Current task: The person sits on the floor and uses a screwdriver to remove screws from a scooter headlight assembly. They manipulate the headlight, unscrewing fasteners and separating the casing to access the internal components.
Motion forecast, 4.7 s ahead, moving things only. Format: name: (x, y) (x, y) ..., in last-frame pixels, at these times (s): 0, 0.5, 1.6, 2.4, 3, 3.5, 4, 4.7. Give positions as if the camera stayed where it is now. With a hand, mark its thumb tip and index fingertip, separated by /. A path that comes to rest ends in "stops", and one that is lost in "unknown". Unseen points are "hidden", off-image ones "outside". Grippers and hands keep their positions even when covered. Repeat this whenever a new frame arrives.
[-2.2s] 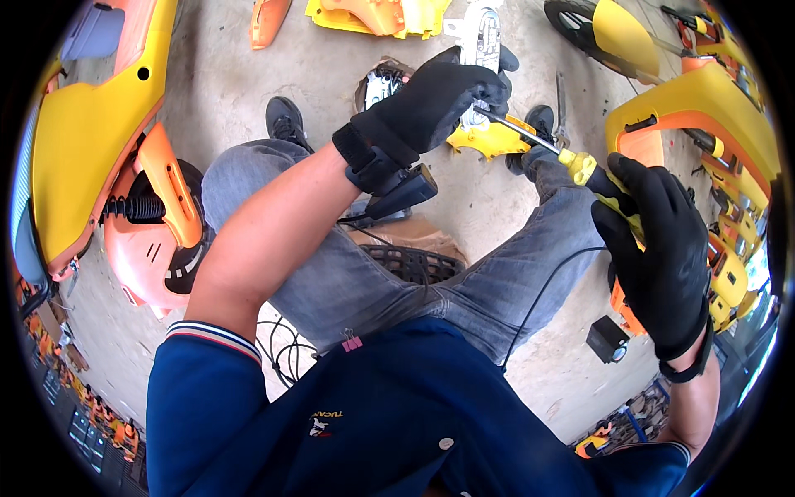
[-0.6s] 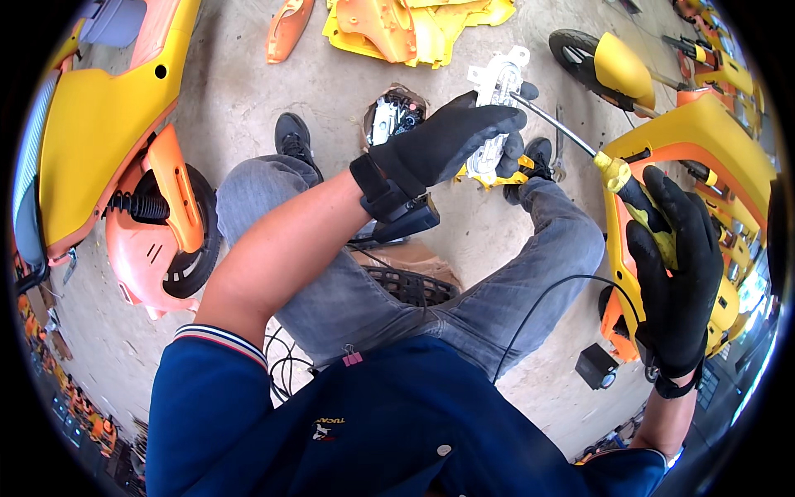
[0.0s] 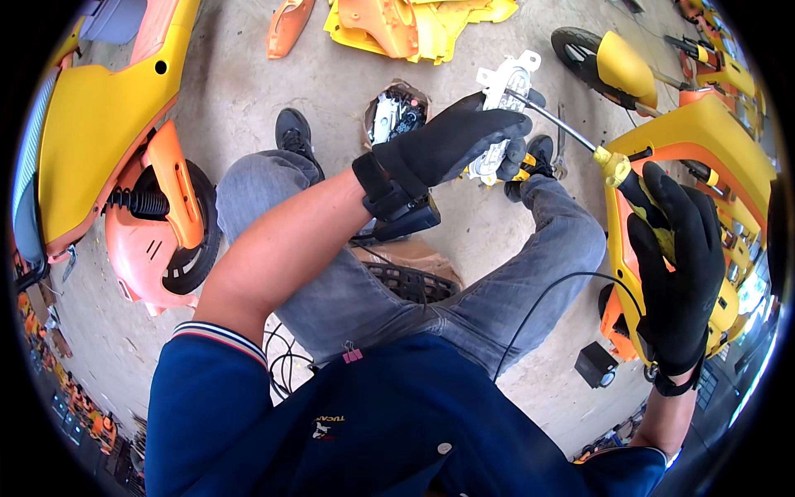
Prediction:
white headlight assembly with clear lens: (499, 117) (500, 120) (510, 115) (514, 131) (503, 146) (423, 179) (389, 194) (398, 189)
yellow and black screwdriver: (614, 166) (613, 167) (617, 188) (584, 139) (559, 149) (536, 198) (556, 232) (511, 223)
left hand: (515, 119)/(535, 107) (516, 122)/(533, 128) (516, 143)/(510, 132) (523, 118)/(541, 111) (519, 134)/(530, 113) (451, 172)/(470, 150) (409, 188)/(433, 166) (417, 181)/(438, 168)
right hand: (632, 227)/(648, 174) (651, 227)/(651, 184) (634, 236)/(650, 195) (560, 170)/(560, 162) (514, 178)/(521, 146) (504, 221)/(505, 209) (553, 251)/(541, 237) (529, 260)/(525, 228)

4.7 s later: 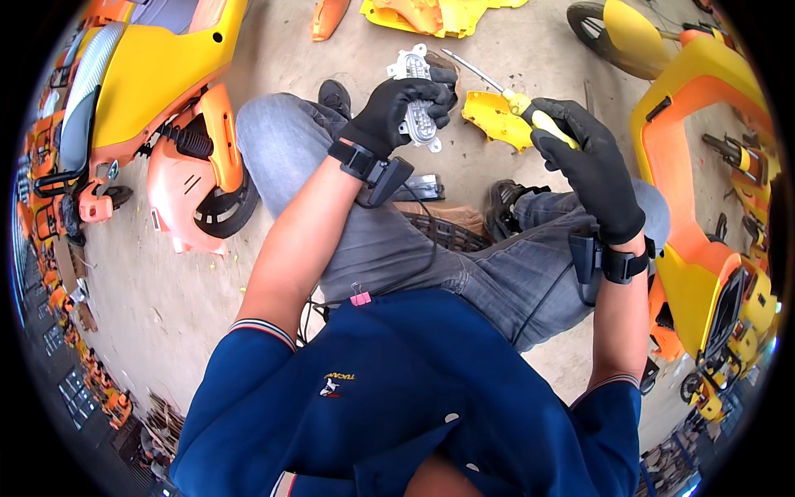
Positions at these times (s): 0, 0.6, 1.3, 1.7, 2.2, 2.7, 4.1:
white headlight assembly with clear lens: (417, 97) (422, 98) (455, 89) (433, 96) (425, 95) stops
yellow and black screwdriver: (518, 103) (542, 106) (542, 99) (526, 99) (521, 110) (513, 118) (522, 121)
left hand: (433, 87)/(452, 79) (448, 88)/(470, 81) (475, 79)/(495, 76) (454, 89)/(475, 82) (449, 91)/(456, 101) (438, 94)/(450, 90) (437, 115)/(443, 111)
right hand: (542, 137)/(534, 113) (565, 142)/(554, 115) (564, 136)/(559, 116) (553, 133)/(549, 111) (547, 143)/(547, 115) (539, 148)/(538, 115) (561, 147)/(551, 109)

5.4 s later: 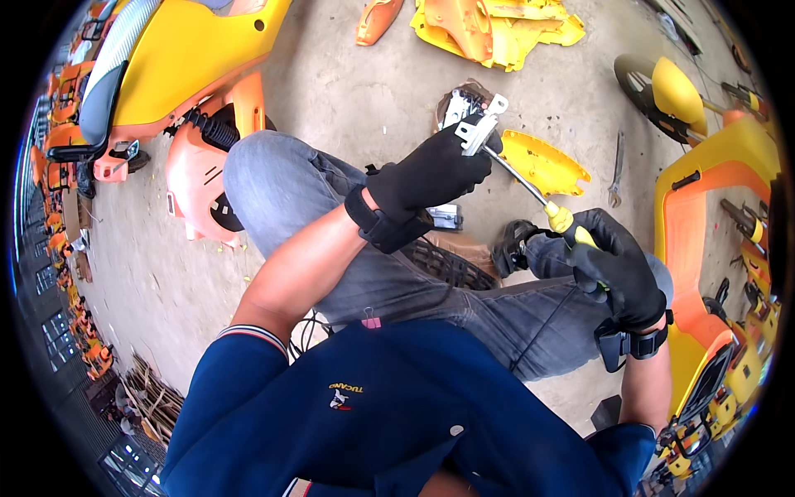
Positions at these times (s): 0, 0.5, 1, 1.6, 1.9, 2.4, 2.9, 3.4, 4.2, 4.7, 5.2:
right hand: (583, 244)/(570, 237) (572, 241)/(579, 214) (582, 240)/(588, 210) (564, 244)/(570, 222) (581, 237)/(567, 234) (576, 245)/(578, 200) (578, 245)/(576, 246) (581, 248)/(589, 213) (580, 256)/(593, 214) (582, 245)/(570, 233) (576, 258)/(596, 222)

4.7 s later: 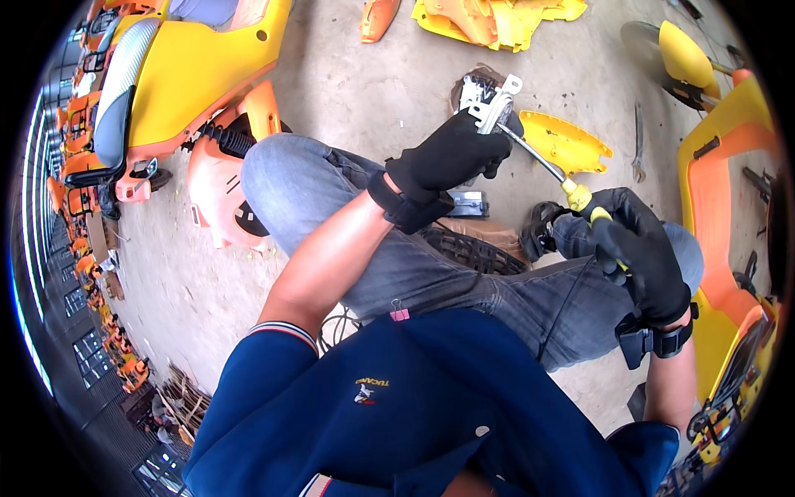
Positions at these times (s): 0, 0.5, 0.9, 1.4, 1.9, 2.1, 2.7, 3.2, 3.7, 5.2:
white headlight assembly with clear lens: (491, 118) (487, 122) (485, 122) (484, 134) (484, 134) (483, 133) (485, 132) (487, 130) (497, 136) (487, 122)
yellow and black screwdriver: (576, 195) (579, 187) (572, 198) (587, 186) (584, 187) (595, 183) (594, 184) (594, 184) (602, 205) (602, 189)
left hand: (507, 139)/(502, 153) (501, 147)/(501, 149) (498, 147)/(499, 147) (506, 137)/(517, 137) (508, 137)/(522, 136) (509, 136)/(517, 137) (509, 142)/(519, 137) (509, 143)/(517, 140) (511, 169)/(519, 153) (510, 152)/(514, 141)
right hand: (603, 216)/(591, 206) (599, 231)/(615, 191) (608, 211)/(584, 222) (604, 234)/(617, 195) (604, 233)/(619, 191) (616, 230)/(629, 193) (614, 230)/(626, 190) (614, 230)/(628, 190) (630, 218)/(616, 223) (622, 230)/(629, 195)

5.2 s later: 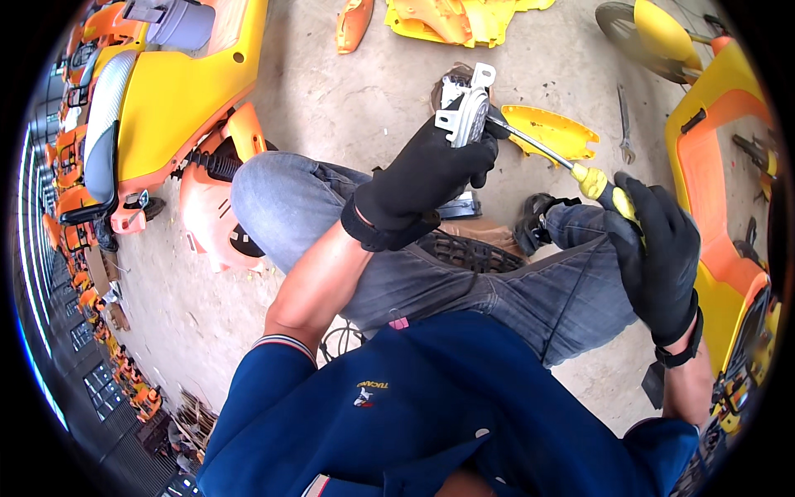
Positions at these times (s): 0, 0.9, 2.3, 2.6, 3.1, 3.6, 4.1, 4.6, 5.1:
yellow and black screwdriver: (590, 180) (583, 184) (584, 206) (603, 184) (574, 221) (564, 218) (564, 219) (551, 231) (550, 228)
left hand: (493, 153)/(497, 140) (488, 145)/(501, 134) (494, 158)/(508, 144) (488, 136)/(503, 136) (481, 111)/(509, 114) (483, 121)/(508, 127) (483, 127)/(508, 129) (484, 154)/(498, 153) (484, 152)/(496, 147)
right hand: (614, 219)/(618, 183) (608, 234)/(618, 181) (616, 241)/(606, 217) (634, 230)/(622, 200) (609, 268)/(609, 218) (602, 261)/(599, 213) (603, 261)/(599, 217) (595, 276)/(581, 237) (580, 270)/(586, 231)

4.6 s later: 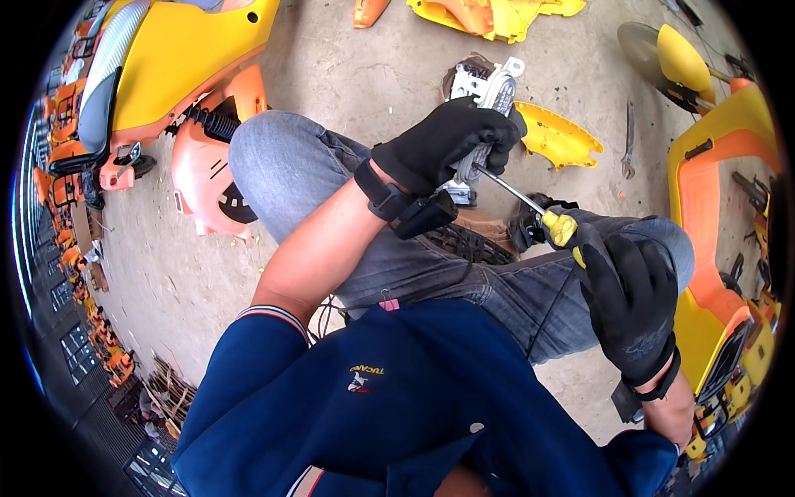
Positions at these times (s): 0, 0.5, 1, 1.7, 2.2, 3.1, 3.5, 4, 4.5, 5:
white headlight assembly with clear lens: (487, 123) (487, 119) (479, 116) (476, 112) (477, 116) (480, 116) (486, 120) (481, 121) (473, 112) (479, 116)
yellow and black screwdriver: (559, 227) (557, 224) (555, 215) (584, 215) (576, 210) (573, 210) (573, 216) (556, 218) (569, 204) (561, 218)
left hand: (502, 141)/(514, 143) (501, 140)/(512, 137) (494, 137)/(509, 134) (493, 103)/(516, 108) (497, 105)/(522, 115) (501, 116)/(518, 122) (509, 127)/(522, 135) (501, 147)/(520, 139) (495, 120)/(519, 119) (496, 144)/(522, 129)
right hand: (595, 277)/(589, 236) (581, 270)/(593, 231) (590, 259)/(585, 221) (610, 268)/(617, 217) (605, 261)/(609, 212) (608, 262)/(605, 226) (593, 249)/(603, 215) (584, 244)/(585, 226) (602, 245)/(605, 201) (590, 233)/(575, 234)

